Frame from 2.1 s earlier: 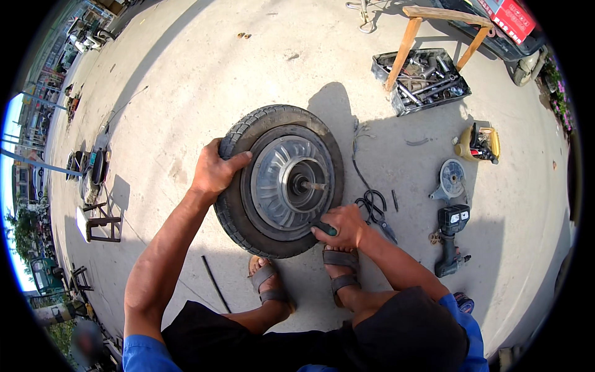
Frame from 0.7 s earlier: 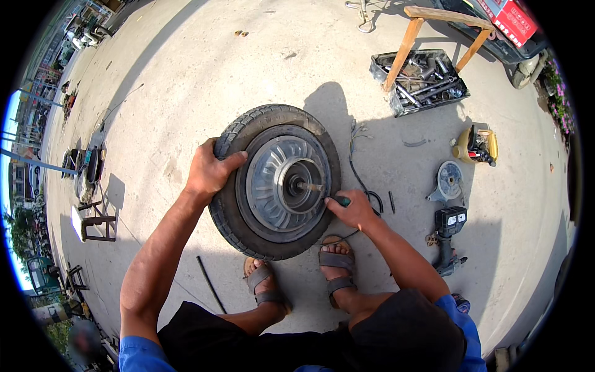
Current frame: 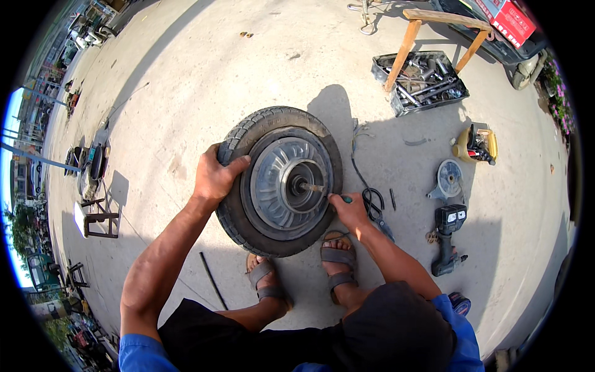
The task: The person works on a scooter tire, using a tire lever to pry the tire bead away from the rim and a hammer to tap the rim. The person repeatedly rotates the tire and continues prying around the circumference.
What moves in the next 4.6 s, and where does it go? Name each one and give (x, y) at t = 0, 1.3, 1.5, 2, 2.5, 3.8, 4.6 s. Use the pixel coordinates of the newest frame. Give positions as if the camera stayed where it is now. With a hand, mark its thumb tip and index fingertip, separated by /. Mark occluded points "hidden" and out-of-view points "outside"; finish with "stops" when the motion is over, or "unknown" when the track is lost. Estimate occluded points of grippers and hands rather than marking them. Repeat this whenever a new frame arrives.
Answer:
green-handled hand tool: (342, 198) (311, 227) (308, 228) (305, 232) (306, 230) (308, 238) (325, 234)
left hand: (247, 159)/(234, 153) (255, 146)/(239, 145) (256, 146)/(239, 144) (256, 148)/(238, 145) (259, 149)/(237, 145) (258, 161)/(237, 151) (254, 157)/(236, 149)
right hand: (330, 195)/(336, 210) (296, 230)/(310, 233) (294, 231)/(308, 234) (296, 236)/(311, 228) (291, 237)/(306, 237) (293, 239)/(302, 244) (307, 238)/(317, 243)

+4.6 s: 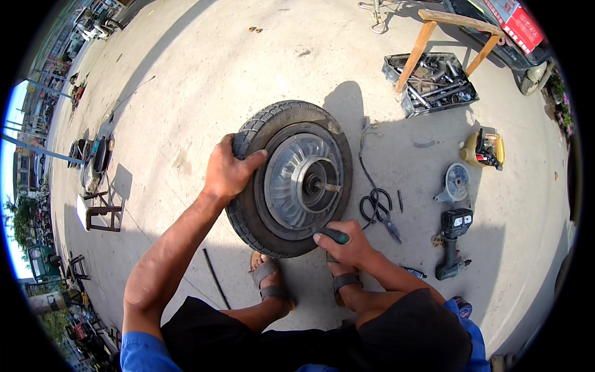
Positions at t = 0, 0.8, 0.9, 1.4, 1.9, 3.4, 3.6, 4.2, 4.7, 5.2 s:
scooter wheel with black tire and silver hub motor: (291, 179) (301, 180) (301, 180) (310, 184) (314, 194) (318, 189) (318, 189) (319, 191) (322, 195) (329, 202)
green-handled hand tool: (333, 234) (320, 222) (321, 222) (333, 230) (334, 237) (350, 200) (351, 202) (352, 205) (351, 210) (344, 226)
left hand: (264, 153)/(245, 145) (288, 154)/(255, 143) (289, 154)/(255, 143) (306, 160)/(266, 142) (308, 175)/(262, 149) (312, 175)/(269, 149) (311, 177)/(268, 149) (313, 182)/(268, 152) (311, 190)/(268, 159) (316, 204)/(275, 169)
right hand: (315, 237)/(324, 243) (301, 220)/(306, 230) (302, 220)/(306, 231) (311, 225)/(314, 243) (312, 232)/(319, 246) (329, 189)/(333, 207) (329, 192)/(331, 208) (329, 196)/(330, 211) (328, 198)/(333, 217) (332, 210)/(336, 231)

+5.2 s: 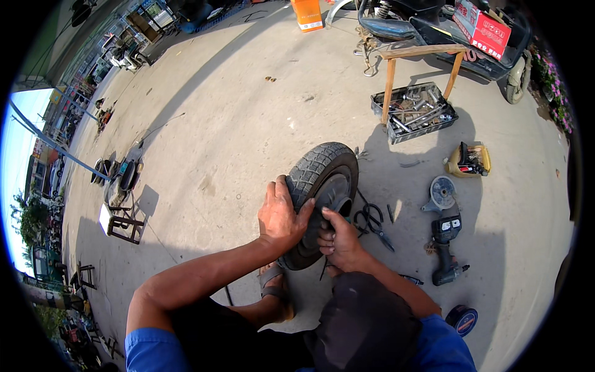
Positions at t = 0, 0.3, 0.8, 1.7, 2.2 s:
green-handled hand tool: (333, 221) (334, 216) (358, 188) (349, 191) (345, 187)
right hand: (323, 209)/(327, 226) (319, 207)/(322, 223) (353, 195)/(358, 204) (348, 199)/(352, 185) (355, 190)/(356, 186)

